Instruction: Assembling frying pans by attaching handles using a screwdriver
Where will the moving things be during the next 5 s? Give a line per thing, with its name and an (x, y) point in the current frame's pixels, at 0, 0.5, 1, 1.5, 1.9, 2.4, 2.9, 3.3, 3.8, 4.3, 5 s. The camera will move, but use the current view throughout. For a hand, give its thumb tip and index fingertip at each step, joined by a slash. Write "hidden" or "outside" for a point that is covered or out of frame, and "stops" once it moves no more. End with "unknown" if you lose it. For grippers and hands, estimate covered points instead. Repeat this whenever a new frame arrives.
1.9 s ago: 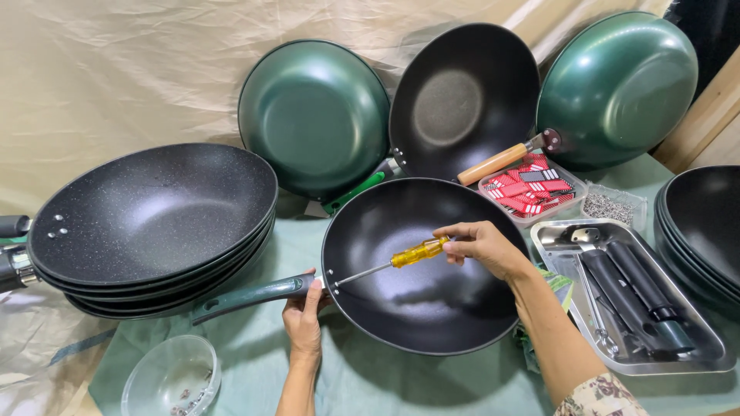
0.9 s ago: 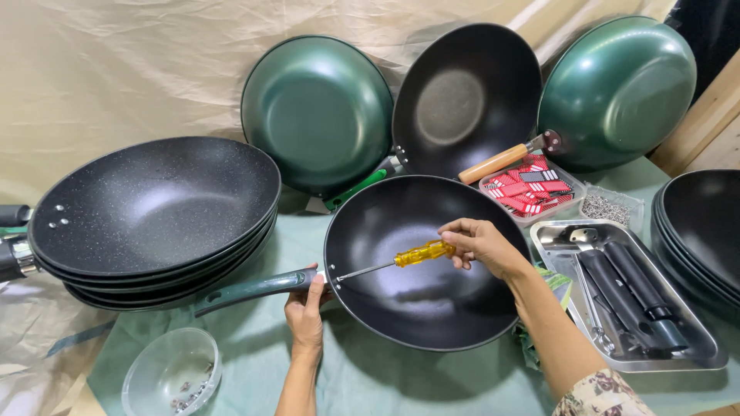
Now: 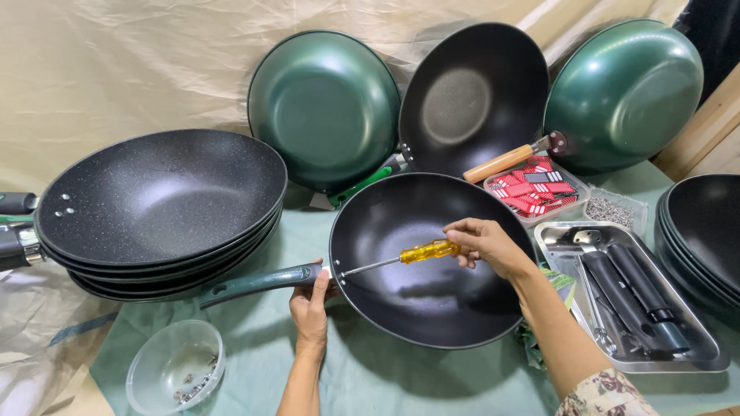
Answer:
left hand: (324, 272)/(321, 260) (324, 271)/(320, 259) (324, 271)/(321, 260) (326, 271)/(323, 260) (325, 271)/(322, 259) (324, 272)/(321, 261) (324, 271)/(319, 260) (334, 286)/(327, 261) (330, 284)/(332, 284) stops

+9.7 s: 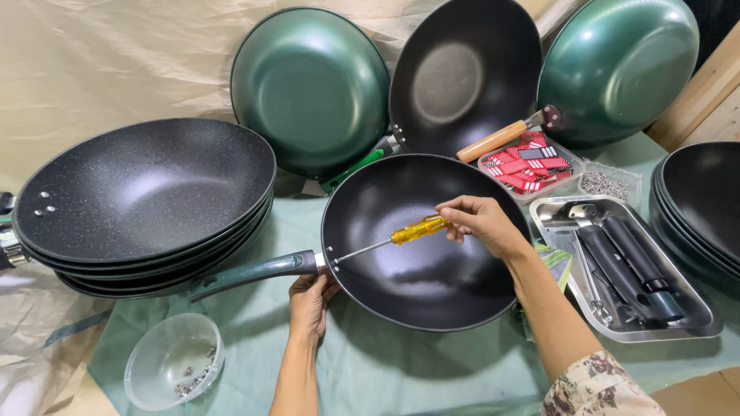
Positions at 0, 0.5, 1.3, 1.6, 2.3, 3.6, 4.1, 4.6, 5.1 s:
right hand: (442, 213)/(438, 209) (443, 212)/(440, 209) (439, 222)/(435, 209) (439, 223)/(438, 219) (438, 231)/(437, 229) (441, 233)/(438, 222) (444, 227)/(442, 218) (449, 226)/(446, 225) (450, 227)/(449, 227)

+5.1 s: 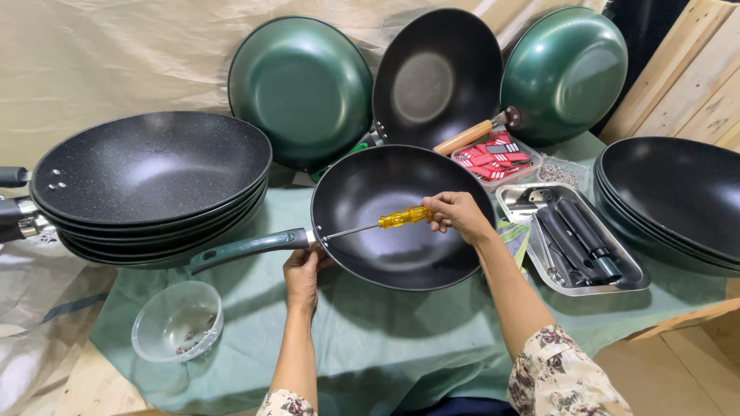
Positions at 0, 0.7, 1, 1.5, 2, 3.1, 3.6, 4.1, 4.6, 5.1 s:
right hand: (423, 202)/(423, 204) (423, 205)/(420, 196) (423, 201)/(420, 197) (420, 203)/(417, 198) (420, 205)/(415, 201) (421, 201)/(412, 199) (418, 200)/(409, 198) (415, 198)/(412, 198) stops

